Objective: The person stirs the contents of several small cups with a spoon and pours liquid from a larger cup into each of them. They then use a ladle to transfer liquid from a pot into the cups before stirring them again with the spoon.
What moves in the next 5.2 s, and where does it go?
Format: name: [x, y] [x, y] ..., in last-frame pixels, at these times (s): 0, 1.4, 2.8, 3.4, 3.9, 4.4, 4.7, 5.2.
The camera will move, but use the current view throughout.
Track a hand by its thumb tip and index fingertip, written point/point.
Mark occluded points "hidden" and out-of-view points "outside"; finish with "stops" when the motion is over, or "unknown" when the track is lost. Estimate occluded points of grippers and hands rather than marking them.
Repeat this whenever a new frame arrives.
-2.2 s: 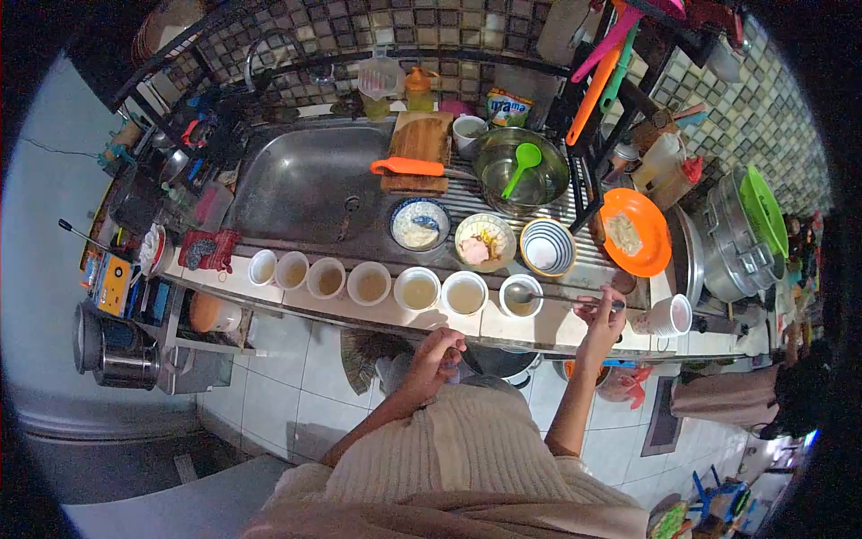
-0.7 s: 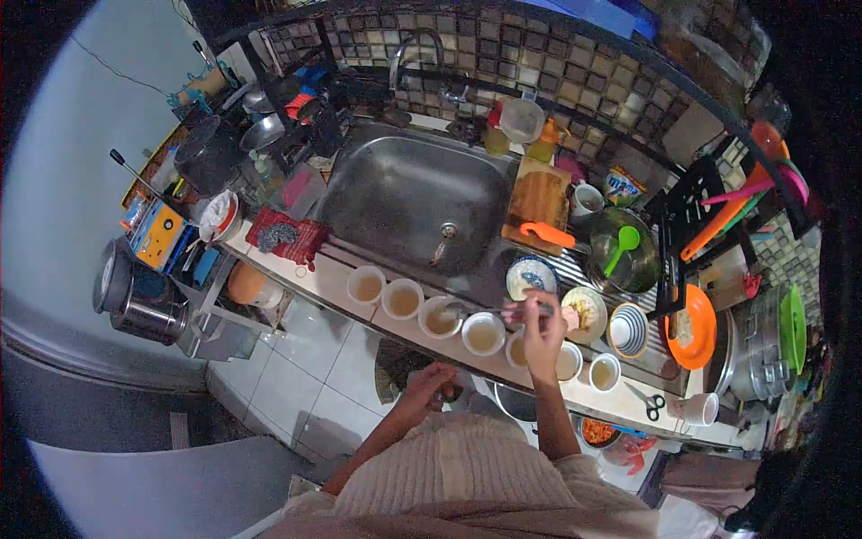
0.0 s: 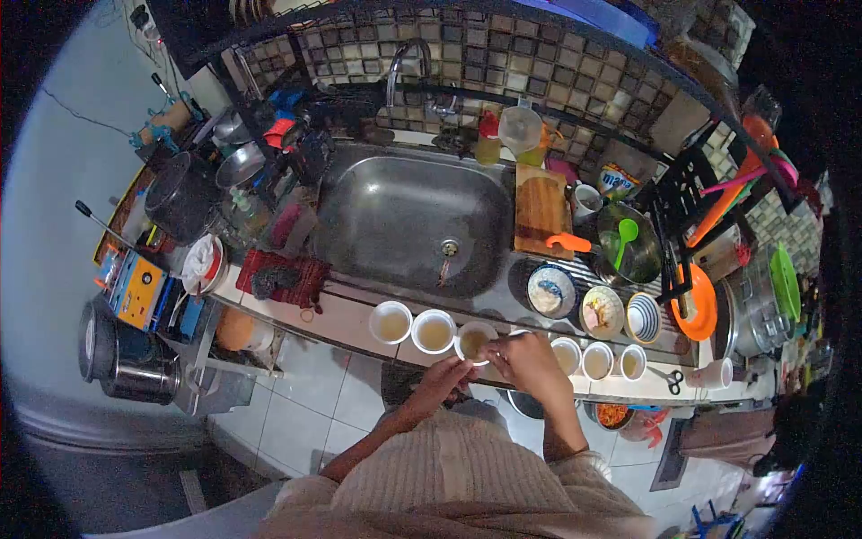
metal spoon: [485, 350] [491, 333] [491, 347] [485, 343] [486, 351] [496, 339] [504, 332] [504, 332]
left hand: [469, 363]/[474, 374] [471, 360]/[477, 372] [471, 361]/[477, 369] [471, 361]/[475, 370] [471, 360]/[474, 369] [468, 375]/[474, 382] [463, 381]/[469, 382] [469, 385]/[469, 380]
right hand: [489, 358]/[489, 349] [501, 329]/[502, 327] [500, 364]/[501, 355] [491, 353]/[491, 342] [496, 361]/[498, 353] [501, 348]/[509, 337] [607, 300]/[617, 290] [623, 258]/[622, 254]

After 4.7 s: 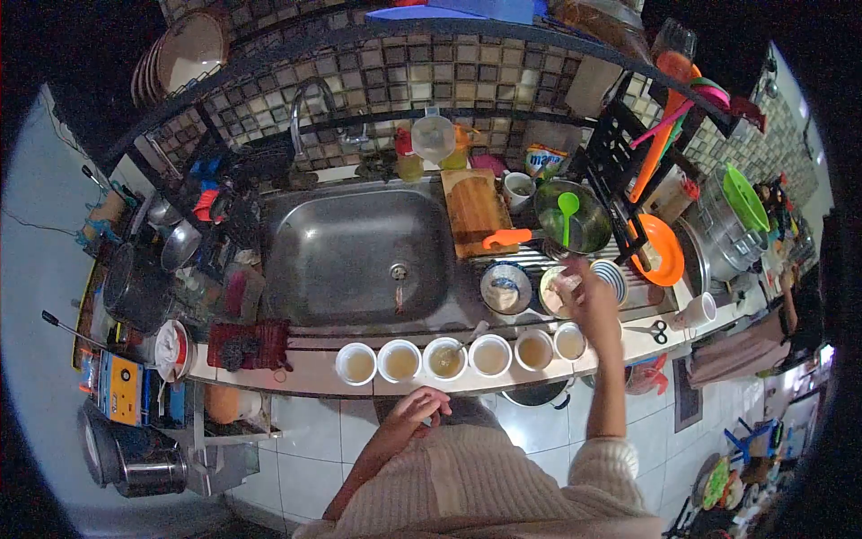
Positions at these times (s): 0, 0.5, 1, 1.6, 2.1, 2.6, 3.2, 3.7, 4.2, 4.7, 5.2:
metal spoon: [466, 342] [466, 342] [466, 342] [466, 342] [466, 342] [466, 342] [466, 342] [466, 342] [452, 344] [451, 354] [458, 361]
green plastic ladle: [567, 212] [568, 209] [585, 218] [579, 232] [555, 213] [573, 212] [567, 235] stops
left hand: [438, 402]/[446, 401] [447, 403]/[446, 397] [471, 396]/[468, 392] [515, 402]/[502, 392] [564, 401]/[545, 388] [559, 403]/[546, 388] [568, 401]/[556, 383] [516, 406]/[506, 401] [450, 383]/[424, 351] stops
right hand: [558, 284]/[566, 271] [570, 232]/[569, 229] [588, 209]/[602, 215] [588, 237]/[587, 229] [564, 216]/[565, 210] [580, 220]/[582, 217] [627, 283]/[626, 274] [613, 296]/[612, 279] [464, 330]/[464, 327] [457, 359]/[454, 350] [460, 368]/[457, 360]

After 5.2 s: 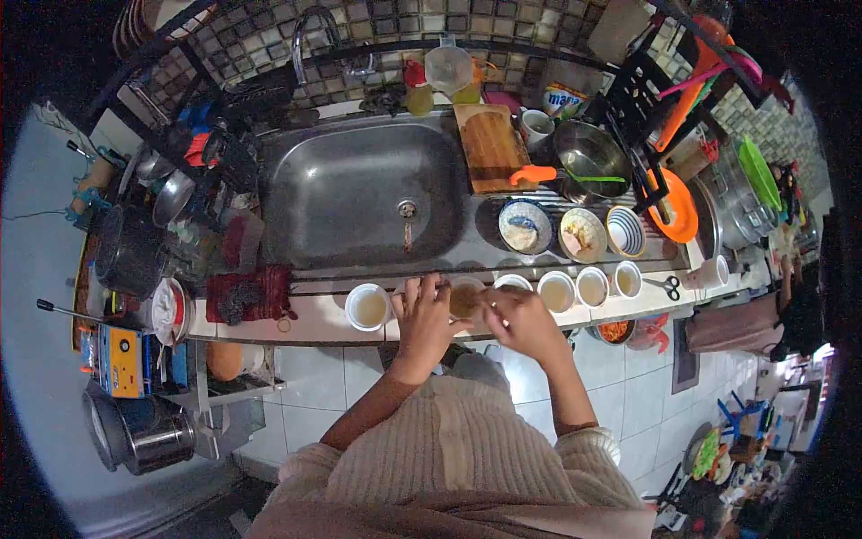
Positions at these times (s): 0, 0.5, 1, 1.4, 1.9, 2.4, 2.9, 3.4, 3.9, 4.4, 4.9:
metal spoon: [481, 303] [493, 301] [510, 306] [500, 308] [430, 313] [395, 312] [401, 312] [410, 306] [411, 298] [413, 288] [380, 321]
left hand: [470, 323]/[448, 289] [462, 326]/[444, 283] [368, 337]/[334, 295] [385, 331]/[348, 284] stops
right hand: [486, 311]/[483, 302] [514, 323]/[511, 312] [551, 321]/[542, 317] [536, 311]/[529, 309] [483, 323]/[484, 318] [419, 331]/[417, 324] [428, 315]/[427, 313] [451, 301]/[449, 299] [453, 252]/[443, 244] [476, 285]/[466, 282] [395, 335]/[389, 326]

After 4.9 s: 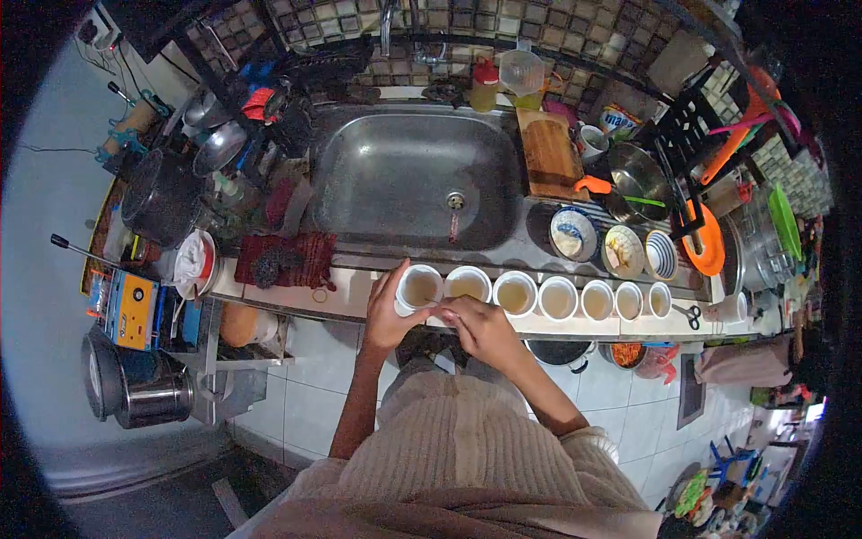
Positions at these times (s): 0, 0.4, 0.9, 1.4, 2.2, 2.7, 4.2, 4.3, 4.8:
metal spoon: [432, 302] [428, 290] [434, 276] [440, 262] stops
white plastic cup with red dots: hidden hidden hidden hidden hidden hidden [740, 296] [717, 304] [711, 319]
white plastic cup with red dots: [734, 307] [734, 307] [734, 307] [734, 307] [734, 307] [734, 307] [740, 293] [713, 300] [705, 313]
left hand: [432, 311]/[406, 259] [432, 310]/[410, 259] [431, 310]/[412, 258] [438, 316]/[414, 261] [561, 272]/[547, 230] [589, 278]/[576, 242] [668, 311]/[664, 271] [710, 331]/[713, 282] [712, 342]/[709, 293]
right hand: [449, 317]/[445, 307] [440, 306]/[431, 292] [435, 296]/[429, 281] [557, 312]/[570, 264] [674, 305]/[675, 301] [675, 312]/[673, 307] [753, 309]/[751, 308] [730, 311]/[730, 310] [731, 329]/[729, 322]

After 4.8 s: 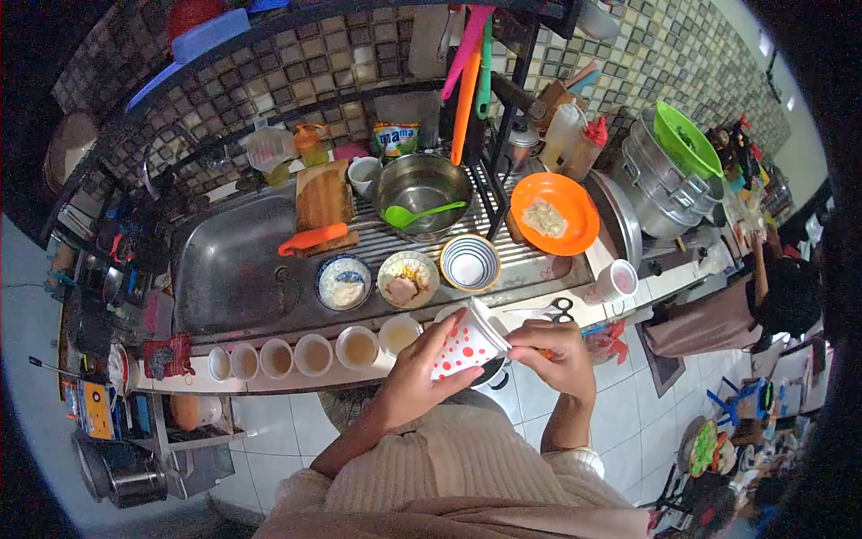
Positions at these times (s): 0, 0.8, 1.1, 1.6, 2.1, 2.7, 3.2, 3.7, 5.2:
metal spoon: [218, 346] [218, 346] [218, 346] [218, 346] [218, 346] [218, 346] [218, 346] [197, 365] [438, 277]
white plastic cup with red dots: [462, 348] [444, 350] [436, 348] [337, 363] [245, 386] [147, 371] [138, 357] [145, 360] [189, 320]
white plastic cup with red dots: [482, 333] [670, 261] [619, 276] stops
left hand: [478, 375]/[456, 311] [449, 388]/[429, 324] [440, 383]/[420, 328] [364, 387]/[332, 343] [264, 402]/[241, 377] [159, 376]/[134, 370] [147, 362]/[127, 354] [155, 368]/[136, 354] [204, 334]/[174, 308]
right hand: [511, 350]/[507, 341] [677, 282]/[681, 279] [623, 286]/[627, 281] [625, 274]/[641, 257] [529, 243]/[538, 217] [499, 291]/[557, 305] [212, 337]/[216, 315] [195, 385]/[183, 376] [488, 283]/[475, 281]

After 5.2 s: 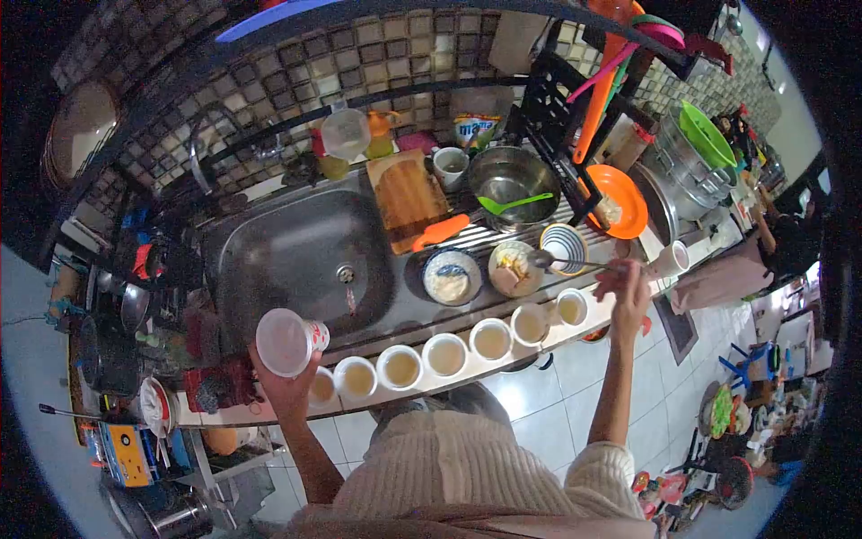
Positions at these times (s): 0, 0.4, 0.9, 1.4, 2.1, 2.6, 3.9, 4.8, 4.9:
metal spoon: [572, 263] [542, 249] [546, 250] [549, 255] [607, 265] [581, 317] [484, 174] [497, 153] [502, 153]
green plastic ladle: [504, 206] [504, 206] [504, 206] [504, 206] [504, 206] [504, 206] [521, 185] [576, 164] [575, 158]
white plastic cup with red dots: [290, 341] [337, 332] [379, 339] [399, 350] [511, 305] [544, 322] [505, 206] [507, 188] [509, 187]
left hand: [318, 355]/[262, 328] [366, 342]/[310, 325] [410, 345]/[343, 330] [432, 354]/[365, 342] [527, 328]/[490, 292] [554, 343]/[524, 300] [530, 224]/[495, 192] [523, 193]/[491, 175] [525, 194]/[494, 177]
right hand: [634, 265]/[614, 264] [569, 239]/[560, 244] [572, 232]/[564, 237] [575, 229]/[567, 238] [685, 242]/[661, 244] [617, 345]/[619, 331] [533, 181]/[538, 171] [603, 158]/[604, 175] [597, 159]/[600, 176]

